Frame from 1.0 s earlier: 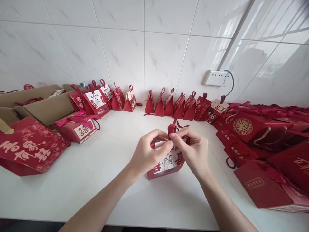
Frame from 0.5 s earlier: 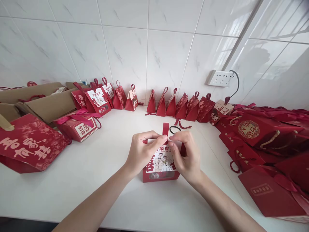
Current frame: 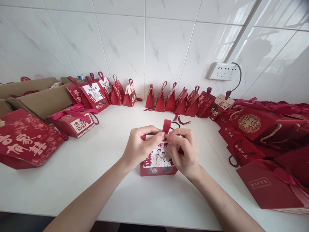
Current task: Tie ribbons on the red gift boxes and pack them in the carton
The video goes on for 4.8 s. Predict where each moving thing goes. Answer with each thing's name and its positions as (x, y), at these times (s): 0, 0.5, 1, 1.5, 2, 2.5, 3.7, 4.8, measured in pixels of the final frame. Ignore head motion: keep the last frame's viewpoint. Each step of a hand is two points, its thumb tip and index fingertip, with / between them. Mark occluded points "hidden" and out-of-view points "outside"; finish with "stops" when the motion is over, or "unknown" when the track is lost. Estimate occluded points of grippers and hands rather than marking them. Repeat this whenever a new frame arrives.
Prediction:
left hand: (162, 134)/(164, 143) (162, 133)/(163, 142) (162, 133)/(167, 138) (162, 133)/(167, 137) (161, 138)/(161, 140) (160, 137)/(159, 144) (161, 138)/(159, 142) (164, 139)/(164, 117)
right hand: (172, 139)/(165, 138) (172, 140)/(166, 140) (172, 140)/(167, 142) (169, 136)/(167, 139) (168, 137)/(166, 141) (168, 136)/(168, 143) (170, 147)/(173, 131) unknown

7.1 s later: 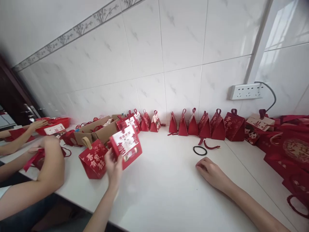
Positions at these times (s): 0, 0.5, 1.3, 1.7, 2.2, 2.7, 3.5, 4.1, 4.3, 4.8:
red gift box with wedding couple card and window: (127, 146) (118, 157) stops
red gift box with wedding couple card and window: (130, 124) (130, 124) (130, 124) (136, 125) (185, 152) (195, 178) stops
right hand: (198, 165)/(197, 170) (198, 165)/(195, 168) (198, 167)/(196, 170) (198, 168)/(195, 169) (208, 150)/(201, 157) (203, 159)/(201, 162) (201, 163)/(199, 160) (202, 161)/(200, 159) (201, 160)/(199, 162) (200, 160)/(199, 163)

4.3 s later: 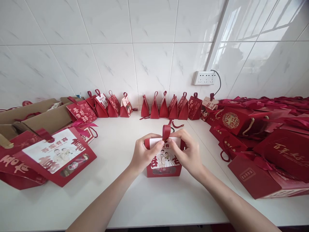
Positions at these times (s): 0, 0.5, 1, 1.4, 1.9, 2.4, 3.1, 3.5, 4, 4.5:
red gift box with wedding couple card and window: (164, 157) (164, 157) (164, 158) (164, 158) (164, 158) (164, 159) (164, 159) (164, 153) (173, 162) (185, 172)
left hand: (163, 142)/(162, 143) (163, 141)/(163, 145) (162, 140)/(162, 142) (163, 141)/(163, 142) (164, 142)/(163, 144) (165, 137)/(166, 139) (163, 137)/(163, 140) (139, 131)/(150, 142) (154, 139)/(157, 148) (156, 141)/(159, 150)
right hand: (170, 139)/(168, 141) (169, 139)/(168, 142) (169, 138)/(168, 141) (171, 138)/(169, 140) (171, 139)/(168, 142) (168, 139)/(167, 141) (167, 140)/(167, 143) (172, 137)/(174, 136) unknown

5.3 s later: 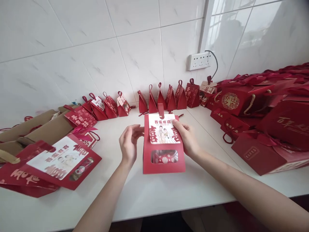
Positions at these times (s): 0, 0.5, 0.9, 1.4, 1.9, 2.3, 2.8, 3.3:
red gift box with wedding couple card and window: (163, 143) (160, 133) (155, 130) (186, 135) (174, 134) (175, 136) outside hidden
left hand: (133, 126)/(140, 126) (148, 134)/(149, 127) (138, 129)/(145, 128) (174, 162)/(172, 138) (167, 154)/(164, 132) (157, 117)/(156, 110) (256, 177)/(230, 177) unknown
right hand: (172, 119)/(169, 129) (172, 122)/(168, 123) (174, 117)/(168, 125) (179, 116)/(173, 119) unknown

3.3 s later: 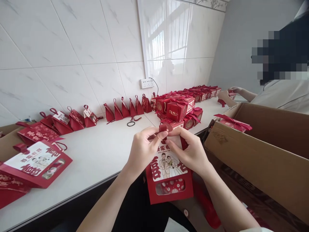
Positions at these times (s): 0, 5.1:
red gift box with wedding couple card and window: (168, 168) (251, 196)
left hand: (168, 132)/(168, 135) (219, 188)/(223, 175)
right hand: (167, 140)/(167, 139) (274, 178)/(274, 192)

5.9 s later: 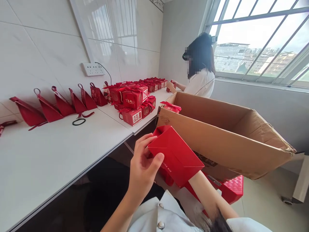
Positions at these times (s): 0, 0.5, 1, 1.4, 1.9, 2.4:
red gift box with wedding couple card and window: (175, 155) (158, 145) (156, 120) (167, 114) (190, 117) (209, 92)
left hand: (161, 151)/(156, 139) (146, 136)/(145, 130) (142, 129)/(141, 121) (154, 125)/(145, 100) (165, 113)/(172, 118) (186, 120)/(184, 110)

